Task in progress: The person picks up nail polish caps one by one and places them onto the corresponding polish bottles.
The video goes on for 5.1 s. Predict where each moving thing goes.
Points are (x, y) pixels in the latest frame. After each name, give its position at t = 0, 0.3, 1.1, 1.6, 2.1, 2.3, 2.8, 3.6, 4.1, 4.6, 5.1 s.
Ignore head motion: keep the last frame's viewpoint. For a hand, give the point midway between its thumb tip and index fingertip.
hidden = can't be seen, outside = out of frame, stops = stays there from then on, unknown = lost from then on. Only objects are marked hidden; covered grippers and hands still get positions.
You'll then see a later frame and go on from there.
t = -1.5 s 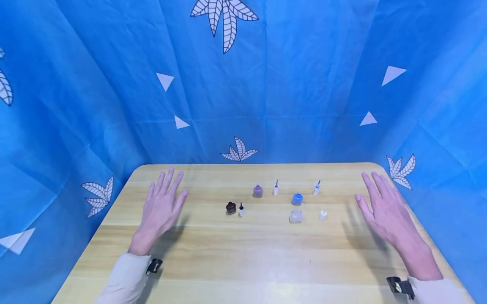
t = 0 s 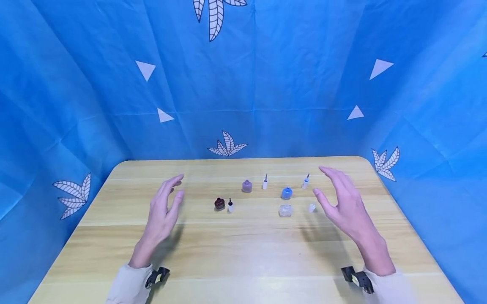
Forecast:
left hand: (178, 183) (183, 186) (191, 187) (193, 189) (200, 193) (202, 196) (204, 199) (209, 204) (216, 207) stops
right hand: (315, 180) (303, 182) (274, 187) (260, 188) (251, 191) (248, 193) (240, 197) (233, 203) (231, 205) stops

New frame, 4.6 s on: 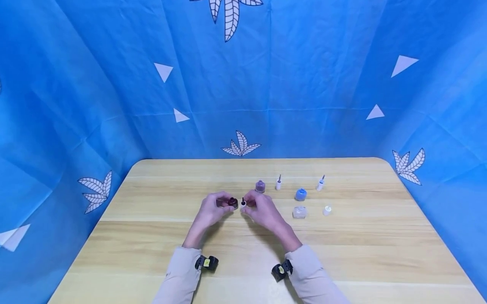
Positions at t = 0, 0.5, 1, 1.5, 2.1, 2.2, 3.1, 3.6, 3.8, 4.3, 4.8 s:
dark red nail polish bottle: (233, 203) (232, 203) (232, 203) (234, 197) (240, 194) (241, 192) (255, 182) (258, 179) stops
white cap with dark red brush: (243, 205) (246, 204) (251, 203) (256, 198) (268, 194) (270, 192) (294, 182) (305, 179) stops
left hand: (230, 206) (229, 205) (230, 206) (231, 200) (237, 196) (239, 195) (254, 184) (256, 181) stops
right hand: (239, 206) (241, 206) (247, 204) (252, 199) (263, 195) (265, 194) (289, 184) (300, 180) stops

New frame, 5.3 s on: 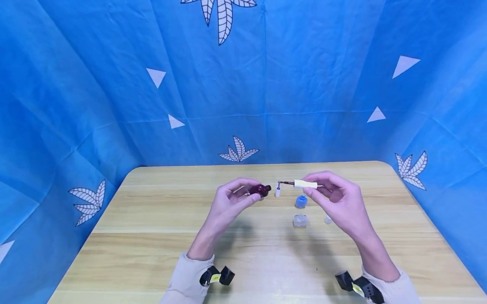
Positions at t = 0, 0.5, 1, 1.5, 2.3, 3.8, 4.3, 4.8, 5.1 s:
dark red nail polish bottle: (259, 191) (260, 192) (261, 193) (261, 194) (264, 196) stops
white cap with dark red brush: (303, 184) (301, 185) (299, 187) (297, 189) (294, 193) (287, 197) stops
left hand: (256, 192) (257, 192) (258, 193) (258, 194) (262, 197) (266, 200) stops
right hand: (304, 187) (303, 187) (301, 189) (299, 190) (294, 195) (287, 199) stops

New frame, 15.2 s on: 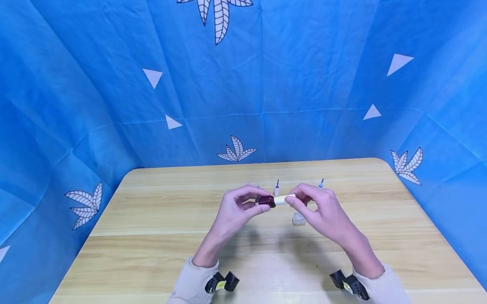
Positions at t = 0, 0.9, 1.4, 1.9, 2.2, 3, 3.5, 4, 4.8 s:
dark red nail polish bottle: (266, 201) (280, 211) (276, 211) (276, 215) (276, 219) (277, 227) (276, 230) stops
white cap with dark red brush: (284, 199) (284, 201) (280, 202) (279, 206) (279, 211) (277, 220) stops
left hand: (267, 201) (269, 207) (270, 212) (270, 216) (271, 220) (272, 230) (271, 232) (270, 234) (261, 221)
right hand: (285, 202) (283, 198) (280, 199) (278, 204) (277, 209) (276, 219) (274, 223) (276, 220) (305, 199)

